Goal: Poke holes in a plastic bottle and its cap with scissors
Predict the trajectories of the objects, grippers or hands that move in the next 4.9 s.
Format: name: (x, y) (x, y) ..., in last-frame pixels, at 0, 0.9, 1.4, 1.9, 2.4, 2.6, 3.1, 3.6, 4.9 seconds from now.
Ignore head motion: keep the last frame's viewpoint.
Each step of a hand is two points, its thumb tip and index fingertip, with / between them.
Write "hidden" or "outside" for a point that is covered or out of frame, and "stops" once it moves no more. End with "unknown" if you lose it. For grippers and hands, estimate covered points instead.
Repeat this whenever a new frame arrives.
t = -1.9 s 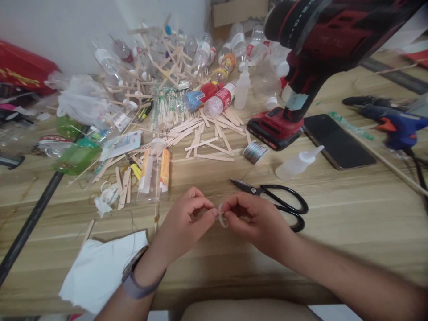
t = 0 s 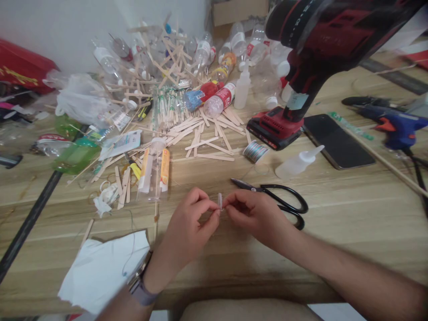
white plastic ring: (220, 202) (220, 208) (222, 206) (223, 207) (224, 214) (224, 213) (219, 207) (226, 206) (224, 209)
left hand: (214, 210)/(220, 215) (211, 212)/(217, 218) (212, 212)/(219, 217) (213, 211)/(221, 217) (217, 215)/(222, 226) (216, 214)/(223, 222) (220, 222)/(219, 219) (217, 222)/(222, 222) (220, 225)/(219, 226)
right hand: (228, 208)/(222, 213) (229, 210)/(221, 214) (229, 213)/(224, 217) (231, 221)/(229, 221) (232, 227)/(235, 226) (231, 228)/(234, 225) (229, 227)/(234, 224) (231, 229)/(232, 227) (231, 230)/(232, 228)

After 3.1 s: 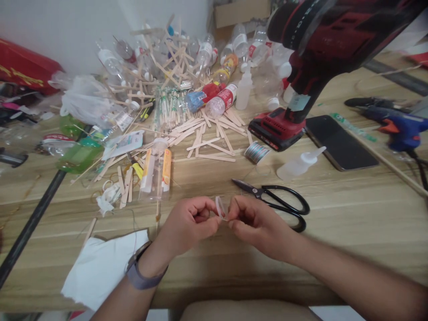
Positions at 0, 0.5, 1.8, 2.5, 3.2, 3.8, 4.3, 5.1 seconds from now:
white plastic ring: (220, 208) (227, 206) (225, 209) (225, 209) (225, 209) (225, 207) (228, 206) (256, 179)
left hand: (222, 222)/(220, 219) (218, 222)/(223, 222) (221, 225)/(220, 226) (219, 224)/(218, 227) (221, 225)/(218, 227) (220, 222)/(218, 225) (221, 216)/(223, 219) (163, 168)/(156, 159)
right hand: (230, 227)/(235, 224) (232, 229)/(233, 227) (232, 230)/(234, 228) (232, 230)/(233, 230) (231, 231)/(232, 231) (228, 228)/(234, 230) (230, 227)/(236, 221) (258, 170)/(258, 179)

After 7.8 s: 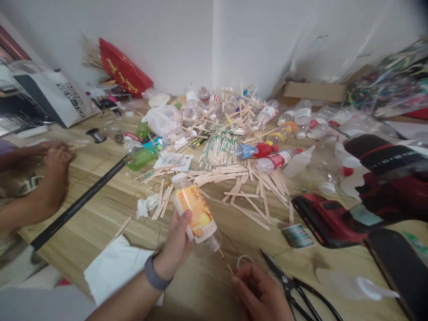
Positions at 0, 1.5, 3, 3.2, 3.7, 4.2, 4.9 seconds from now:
white plastic ring: (245, 265) (249, 283) (236, 240) (236, 240) hidden hidden hidden
left hand: (191, 209)/(194, 199) (197, 205)/(202, 198) (198, 203)/(207, 198) (198, 203)/(207, 198) (199, 203)/(206, 200) (197, 203)/(205, 197) (194, 198)/(203, 195)
right hand: (231, 274)/(237, 289) (234, 281)/(238, 292) (236, 284)/(233, 307) (231, 286)/(231, 290) (226, 290)/(234, 296) (232, 290)/(236, 294) (226, 315)/(228, 307)

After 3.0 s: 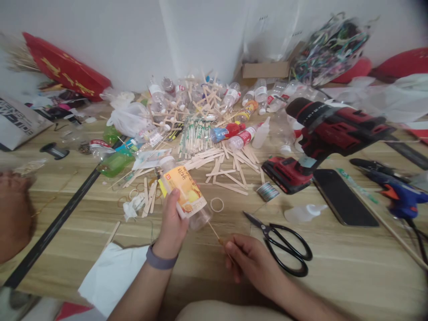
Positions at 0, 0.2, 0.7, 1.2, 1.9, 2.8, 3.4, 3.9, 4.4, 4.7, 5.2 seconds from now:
white plastic ring: (217, 204) (217, 204) hidden hidden hidden (201, 191) (203, 194) (219, 202) (237, 210) (247, 211) (312, 226)
clear plastic bottle with yellow-orange label and wooden skewer: (186, 193) (185, 193) (185, 192) (184, 192) (188, 194) (200, 194) (204, 197) (204, 193) (214, 202) (210, 198) (205, 191)
left hand: (179, 185)/(188, 180) (179, 185)/(188, 180) (180, 185)/(187, 182) (178, 185)/(186, 180) (176, 184)/(185, 180) (192, 188)/(201, 183) (191, 197)/(219, 198) (207, 205)/(216, 200) (214, 215)/(220, 208) (209, 210)/(216, 204) (203, 200)/(207, 200)
right hand: (223, 239)/(227, 259) (220, 242)/(223, 248) (217, 247)/(227, 251) (221, 244)/(228, 250) (218, 262)/(222, 260) (212, 279)/(219, 277) (206, 269)/(207, 280) (223, 236)/(226, 242) (231, 217)/(235, 227) (251, 217)/(248, 235) (325, 228)/(316, 257)

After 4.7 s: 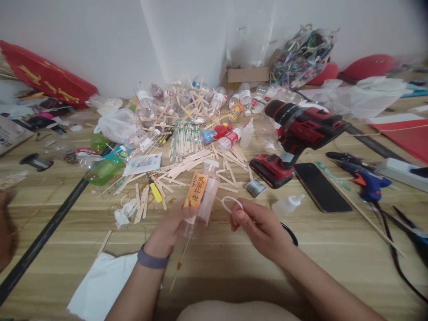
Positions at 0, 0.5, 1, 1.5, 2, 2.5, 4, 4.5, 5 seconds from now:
white plastic ring: (232, 205) (289, 214) (320, 217) (251, 205) (228, 201) (282, 192) hidden (244, 215) hidden
clear plastic bottle with yellow-orange label and wooden skewer: (201, 197) (196, 191) (194, 192) (198, 194) (206, 199) (192, 192) (188, 187) (189, 190) (200, 195)
left hand: (200, 209)/(207, 203) (194, 200)/(199, 200) (193, 196)/(197, 198) (196, 201)/(202, 201) (207, 210)/(210, 204) (190, 194)/(194, 196) (188, 192)/(192, 194) (189, 194)/(194, 195) (200, 204)/(202, 200)
right hand: (236, 210)/(237, 229) (299, 214)/(296, 241) (324, 210)/(317, 245) (263, 201)/(257, 227) (233, 201)/(228, 220) (292, 184)/(295, 212) unknown

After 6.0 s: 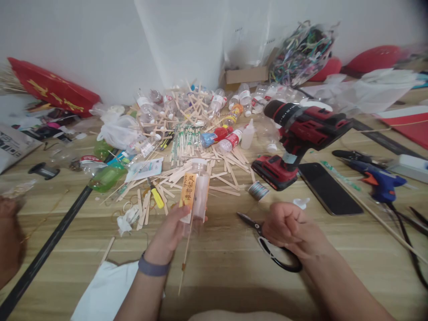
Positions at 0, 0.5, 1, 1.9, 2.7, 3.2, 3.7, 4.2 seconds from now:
clear plastic bottle with yellow-orange label and wooden skewer: (195, 196) (183, 190) (200, 198) (205, 202) (199, 199) (185, 201) (184, 194) (192, 197)
left hand: (195, 206)/(197, 203) (184, 194)/(189, 195) (199, 208)/(203, 203) (206, 209)/(208, 208) (199, 202)/(205, 207) (173, 200)/(199, 198) (180, 197)/(193, 198) (188, 202)/(198, 199)
right hand: (287, 221)/(284, 233) (243, 202)/(248, 214) (226, 217)/(224, 197) (225, 227)/(229, 236) (266, 204)/(269, 213) (232, 217)/(237, 222) (217, 232)/(216, 232) (201, 284)/(207, 291)

